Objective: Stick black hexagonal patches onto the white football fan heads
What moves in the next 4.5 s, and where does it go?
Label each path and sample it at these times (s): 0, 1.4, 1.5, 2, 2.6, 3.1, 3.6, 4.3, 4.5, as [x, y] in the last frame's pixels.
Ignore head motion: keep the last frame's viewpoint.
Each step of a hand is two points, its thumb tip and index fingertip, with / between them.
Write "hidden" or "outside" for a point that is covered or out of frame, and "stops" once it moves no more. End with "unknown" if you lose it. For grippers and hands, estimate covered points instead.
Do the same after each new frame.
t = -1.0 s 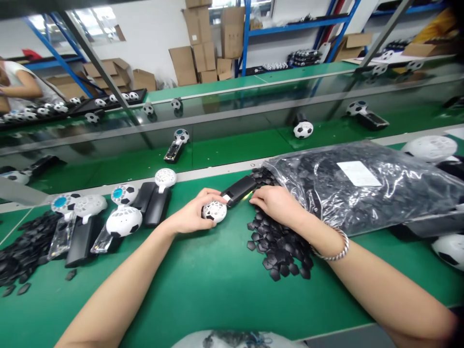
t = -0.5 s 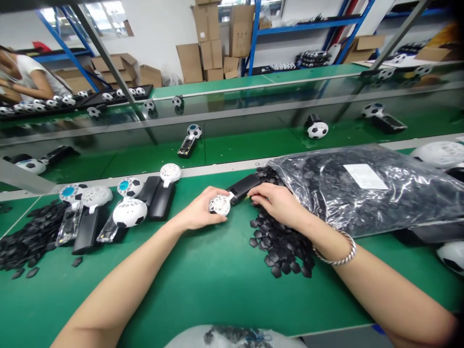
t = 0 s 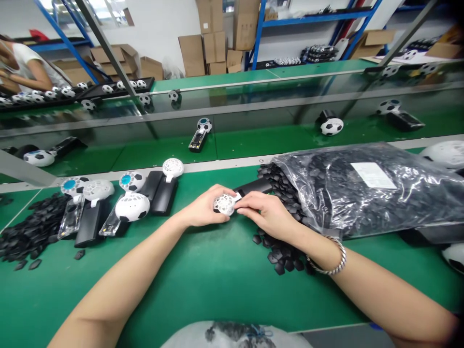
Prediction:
football fan with black handle and yellow light: [235, 199] [188, 121] [185, 132] [197, 138] stops
football fan with black handle: [168, 185] [168, 185] [168, 185] [178, 190] [222, 205] stops
left hand: [228, 219]/[237, 196] [194, 139]/[189, 128] [193, 137]/[183, 128] [196, 188]/[194, 167] [225, 214]/[234, 188] [228, 217]/[231, 185] [231, 219]/[231, 189] [232, 216]/[231, 190] [221, 210]/[230, 187]
right hand: [239, 209]/[233, 210] [270, 192]/[267, 186] [273, 191]/[266, 188] [264, 186]/[259, 187] [250, 198]/[244, 196] [234, 215]/[228, 217] [232, 214]/[228, 195] [231, 209]/[229, 194] [253, 190]/[252, 188]

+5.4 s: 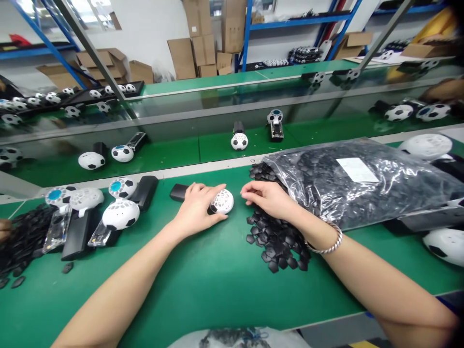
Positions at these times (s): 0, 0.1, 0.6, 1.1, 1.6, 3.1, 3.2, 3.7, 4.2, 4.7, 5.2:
football fan with black handle: [213, 199] [213, 199] [212, 201] [211, 200] [213, 199] [217, 200] [217, 200] [219, 200] [222, 198] [223, 194] [225, 198]
left hand: [226, 217]/[226, 186] [226, 218]/[226, 187] [226, 218]/[226, 189] [229, 213]/[226, 188] [228, 214]/[227, 190] [216, 222]/[230, 199] [217, 222]/[231, 199] [233, 223]/[234, 201] [230, 221]/[236, 204] [221, 216]/[228, 197] [221, 220]/[229, 202]
right hand: [244, 193]/[243, 196] [244, 194]/[242, 194] [236, 206]/[229, 205] [229, 207]/[228, 204] [230, 204]/[232, 197] [241, 208]/[235, 210] [238, 210]/[233, 212] [232, 214]/[231, 215] [231, 207]/[236, 208] [256, 198]/[254, 198] [243, 197]/[239, 199]

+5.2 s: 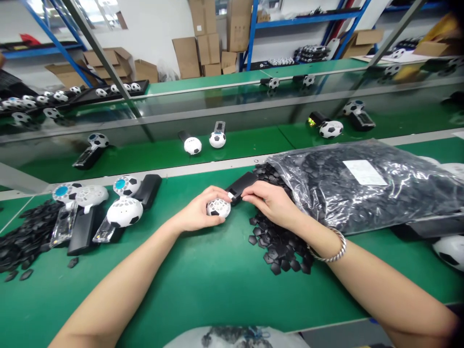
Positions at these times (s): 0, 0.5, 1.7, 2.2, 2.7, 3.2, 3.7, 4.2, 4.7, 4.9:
football fan with black handle: [228, 198] [228, 200] [230, 197] [230, 197] [222, 171] [192, 129] stops
football fan with black handle: [190, 143] [190, 143] [190, 143] [190, 143] [190, 143] [190, 143] [241, 145] [170, 211] [162, 214] [162, 214]
football fan with black handle: [218, 136] [218, 136] [218, 136] [218, 136] [218, 136] [270, 124] [289, 109] [223, 178] [229, 181] [229, 195]
left hand: [223, 221]/[231, 203] [223, 220]/[232, 203] [230, 216]/[231, 191] [231, 215]/[231, 191] [218, 184]/[218, 169] [228, 141]/[240, 130] [235, 162]/[240, 149] [169, 221]/[164, 215] [226, 193]/[226, 170] [223, 203]/[223, 181]
right hand: [245, 197]/[242, 200] [239, 205]/[232, 201] [230, 211]/[233, 209] [230, 209]/[233, 209] [244, 169]/[244, 160] [261, 142]/[263, 127] [280, 109]/[282, 108] [237, 157]/[233, 169] [251, 197]/[250, 196] [248, 197]/[248, 197]

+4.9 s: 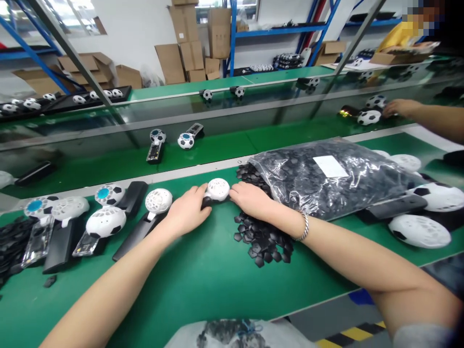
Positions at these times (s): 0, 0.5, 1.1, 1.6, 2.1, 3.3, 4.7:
football fan with black handle: [210, 195] [210, 201] [211, 200] [215, 199] [220, 194] [214, 195] [220, 193]
left hand: [208, 204]/[208, 184] [211, 210]/[216, 184] [224, 210]/[221, 188] [224, 209]/[222, 190] [211, 200]/[231, 187] [226, 211]/[225, 187] [221, 215]/[231, 193]
right hand: [233, 197]/[234, 197] [239, 195]/[232, 192] [225, 207]/[228, 207] [226, 209]/[233, 194] [245, 206]/[242, 206] [229, 207]/[230, 207] [241, 227]/[241, 228]

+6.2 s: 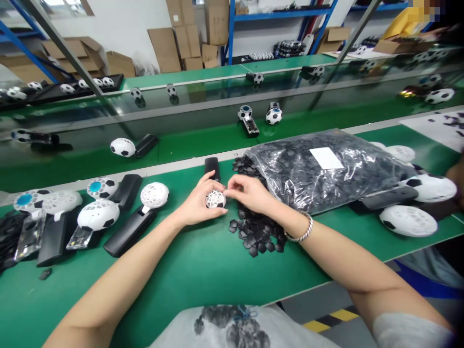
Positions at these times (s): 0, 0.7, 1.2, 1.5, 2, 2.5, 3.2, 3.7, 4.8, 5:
football fan with black handle: [214, 190] [206, 188] [211, 189] [212, 192] [212, 193] [208, 137] [265, 121] stops
football fan with black handle: [133, 147] [133, 147] [133, 147] [133, 147] [133, 147] [133, 147] [183, 104] [223, 178] [210, 185] [212, 189]
left hand: [223, 209]/[226, 193] [207, 209]/[211, 187] [211, 210]/[211, 187] [211, 212]/[213, 187] [214, 208]/[214, 189] [200, 150]/[185, 128] [196, 125]/[187, 100] [228, 186]/[222, 164] [214, 198]/[209, 170] [211, 205]/[212, 174]
right hand: [225, 192]/[229, 193] [240, 181]/[232, 179] [222, 202]/[220, 200] [218, 204]/[217, 205] [215, 203]/[219, 203] [228, 154]/[226, 138] [240, 171]/[235, 168] [244, 186]/[240, 190] [240, 182]/[237, 183] [234, 187]/[229, 187]

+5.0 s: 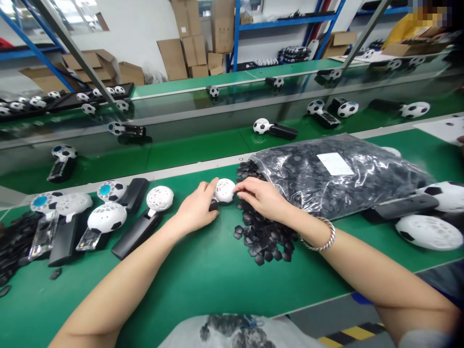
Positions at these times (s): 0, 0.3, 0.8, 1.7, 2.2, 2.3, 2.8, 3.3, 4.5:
left hand: [216, 210]/[217, 179] [216, 210]/[221, 180] [223, 208]/[221, 182] [216, 204]/[226, 182] [206, 199]/[227, 184] [206, 199]/[227, 185] [213, 206]/[229, 186] [230, 210]/[227, 187] [214, 216]/[227, 193]
right hand: [239, 193]/[234, 193] [234, 201]/[229, 199] [227, 204]/[227, 206] [239, 201]/[239, 202] [242, 208]/[240, 205] [243, 207]/[243, 207] [236, 204]/[233, 205] [229, 204]/[231, 198] [240, 199]/[237, 198]

